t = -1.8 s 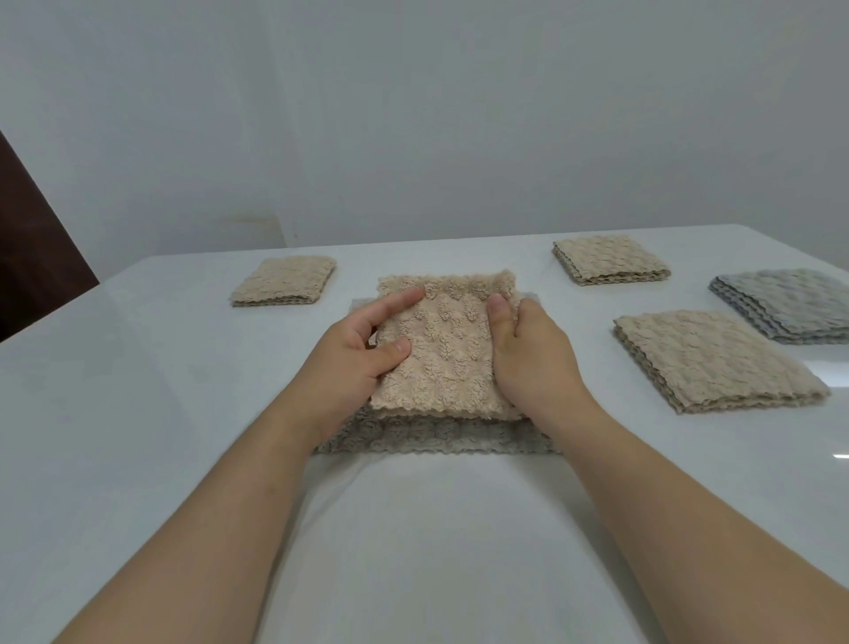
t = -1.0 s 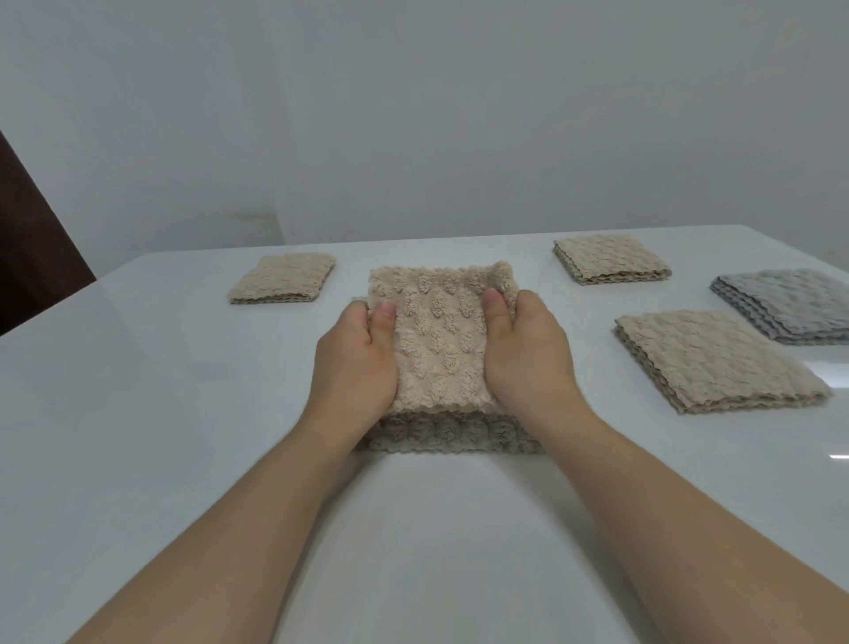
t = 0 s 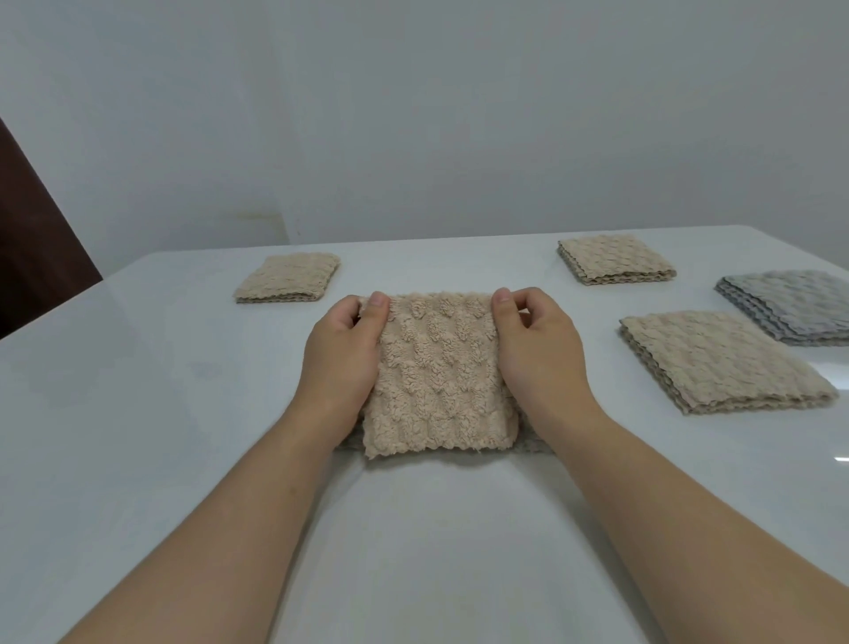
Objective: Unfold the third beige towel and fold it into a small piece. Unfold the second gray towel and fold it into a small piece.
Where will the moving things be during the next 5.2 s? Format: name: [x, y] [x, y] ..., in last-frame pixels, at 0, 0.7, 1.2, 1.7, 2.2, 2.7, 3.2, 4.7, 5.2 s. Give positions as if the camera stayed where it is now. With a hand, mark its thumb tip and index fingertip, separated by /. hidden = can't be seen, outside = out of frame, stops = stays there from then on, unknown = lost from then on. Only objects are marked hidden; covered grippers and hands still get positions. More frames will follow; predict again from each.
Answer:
beige textured towel: [439, 373] [447, 360] [418, 355] [237, 357] [198, 374] [190, 379] [209, 374] stops
gray textured towel: [528, 444] [528, 444] [528, 444] [528, 444] [528, 444] [528, 444] [528, 444] [528, 444] [462, 371]
left hand: [383, 284]/[376, 332] [408, 317]/[415, 333] [382, 307]/[381, 331] [229, 331]/[219, 293] [189, 352]/[202, 341] [193, 329]/[211, 305] [212, 346]/[222, 325] [373, 322]/[362, 309] [381, 346]/[374, 333]
right hand: [506, 285]/[496, 312] [503, 295]/[503, 323] [473, 301]/[492, 305] [281, 337]/[287, 322] [236, 353]/[247, 349] [215, 345]/[232, 305] [224, 373]/[264, 334] [545, 319]/[563, 301] [543, 339]/[530, 326]

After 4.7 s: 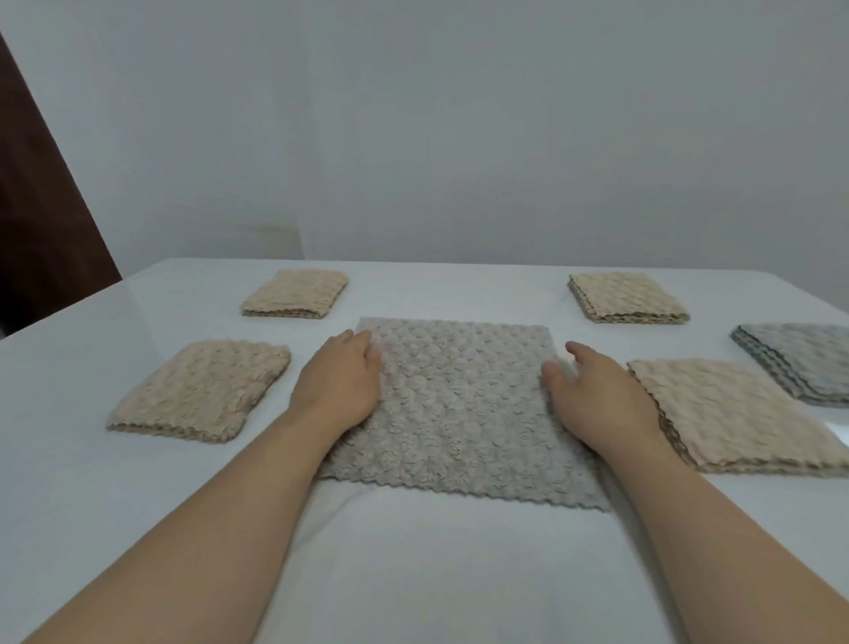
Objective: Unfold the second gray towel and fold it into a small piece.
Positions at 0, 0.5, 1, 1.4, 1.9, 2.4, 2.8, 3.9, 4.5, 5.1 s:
gray textured towel: [459, 398] [456, 406] [458, 426] [455, 438] [460, 438] [464, 397] [459, 394] [466, 400] [466, 406] [465, 409]
left hand: [373, 346]/[365, 331] [379, 371]/[374, 356] [387, 379]/[367, 353] [370, 388]/[383, 397] [388, 387]/[385, 369] [395, 337]/[393, 340] [376, 352]/[374, 347] [358, 383]/[396, 351] [357, 405]/[409, 375] [359, 420]/[410, 390]
right hand: [549, 357]/[569, 339] [546, 377]/[533, 362] [535, 375]/[547, 367] [501, 369]/[529, 375] [540, 382]/[526, 349] [553, 346]/[544, 344] [573, 342]/[551, 349] [575, 388]/[563, 341] [580, 388]/[553, 363] [574, 407]/[549, 387]

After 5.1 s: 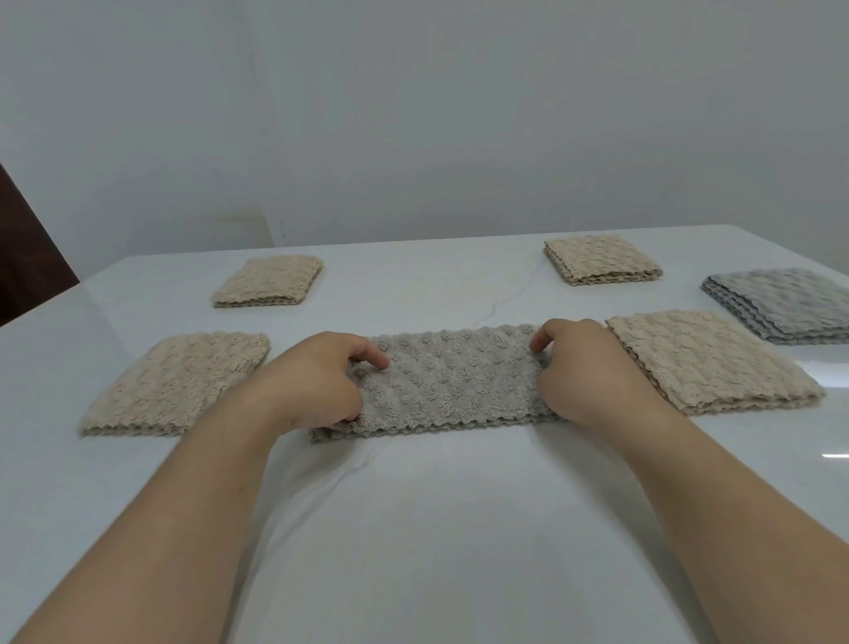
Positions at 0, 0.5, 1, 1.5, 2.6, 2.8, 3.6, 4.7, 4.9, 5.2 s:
gray textured towel: [451, 378] [450, 380] [445, 380] [446, 376] [446, 376] [444, 377] [446, 375] [432, 347] stops
left hand: [345, 399]/[394, 365] [346, 406]/[377, 368] [357, 330]/[356, 316] [441, 365]/[438, 329] [335, 343]/[338, 344] [335, 343]/[335, 349] [349, 310]/[351, 315] [413, 286]/[414, 275] [439, 300]/[420, 274] [432, 307]/[419, 275]
right hand: [556, 367]/[531, 349] [562, 370]/[541, 348] [542, 348]/[531, 317] [454, 364]/[452, 329] [554, 326]/[564, 340] [548, 335]/[563, 339] [546, 278]/[545, 312] [457, 308]/[431, 287] [468, 321]/[422, 289] [463, 325]/[421, 286]

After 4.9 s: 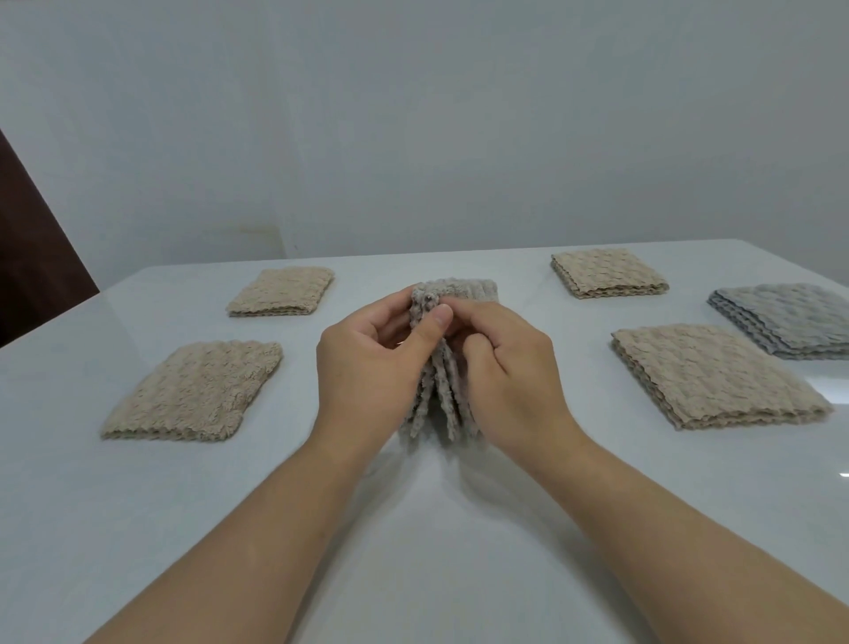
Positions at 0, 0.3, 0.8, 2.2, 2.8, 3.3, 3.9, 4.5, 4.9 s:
gray textured towel: [444, 359] [447, 359] [430, 355] [424, 388] [428, 369] [426, 360] [431, 355] [439, 359] [437, 347]
left hand: [448, 312]/[431, 288] [441, 318]/[429, 288] [381, 285]/[397, 266] [374, 305]/[366, 300] [390, 334]/[395, 328] [383, 336]/[379, 336] [394, 327]/[385, 325] [412, 342]/[393, 319] [393, 348]/[387, 326]
right hand: [476, 333]/[432, 302] [471, 337]/[431, 299] [462, 317]/[478, 311] [467, 323]/[473, 350] [480, 307]/[488, 314] [476, 345]/[478, 330] [461, 345]/[455, 345] [499, 374]/[487, 373] [491, 351]/[463, 359]

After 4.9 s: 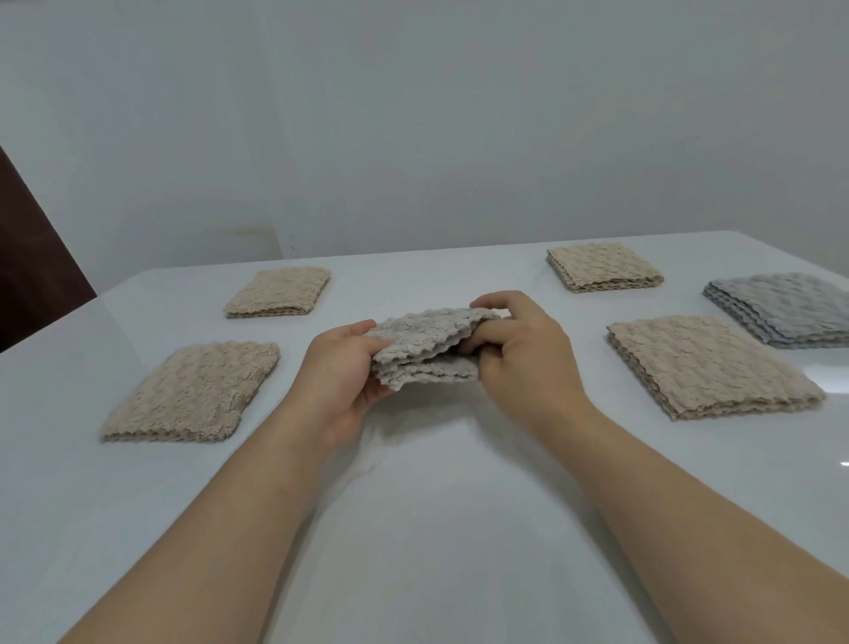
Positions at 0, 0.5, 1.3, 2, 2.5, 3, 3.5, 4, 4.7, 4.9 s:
gray textured towel: [432, 344] [429, 351] [449, 350] [442, 359] [444, 372] [449, 377] [199, 304] [60, 333] [61, 336] [77, 329]
left hand: [389, 345]/[383, 324] [364, 356]/[373, 329] [408, 317]/[413, 288] [410, 324]/[410, 295] [413, 342]/[421, 317] [419, 358]/[420, 334] [162, 283]/[188, 273] [40, 325]/[74, 313] [53, 335]/[84, 317] [63, 354]/[95, 332]
right hand: [486, 346]/[458, 354] [489, 361]/[484, 320] [498, 301]/[498, 344] [484, 313]/[492, 315] [477, 342]/[470, 312] [481, 354]/[480, 327] [250, 278]/[265, 259] [86, 315]/[119, 307] [69, 326]/[114, 313] [73, 341]/[128, 328]

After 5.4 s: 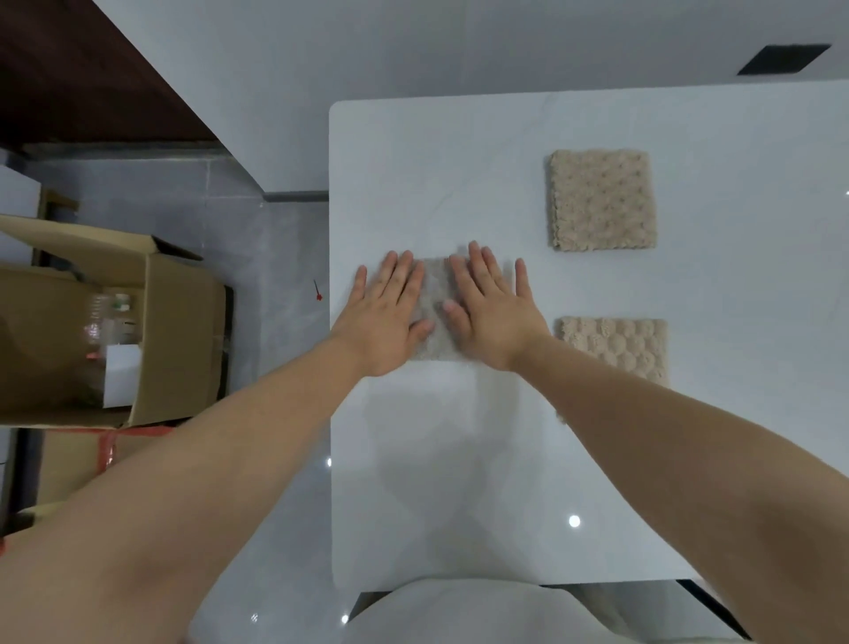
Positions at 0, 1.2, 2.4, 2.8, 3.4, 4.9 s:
beige textured towel: [614, 364] [614, 409] stops
left hand: [430, 318]/[416, 264] [578, 432]/[546, 395] [603, 209]/[594, 169] [577, 185]/[562, 150] [590, 177]/[572, 132] outside
right hand: [449, 299]/[460, 256] [672, 421]/[660, 383] [667, 226]/[666, 179] [617, 187]/[617, 151] [652, 173]/[651, 136] outside

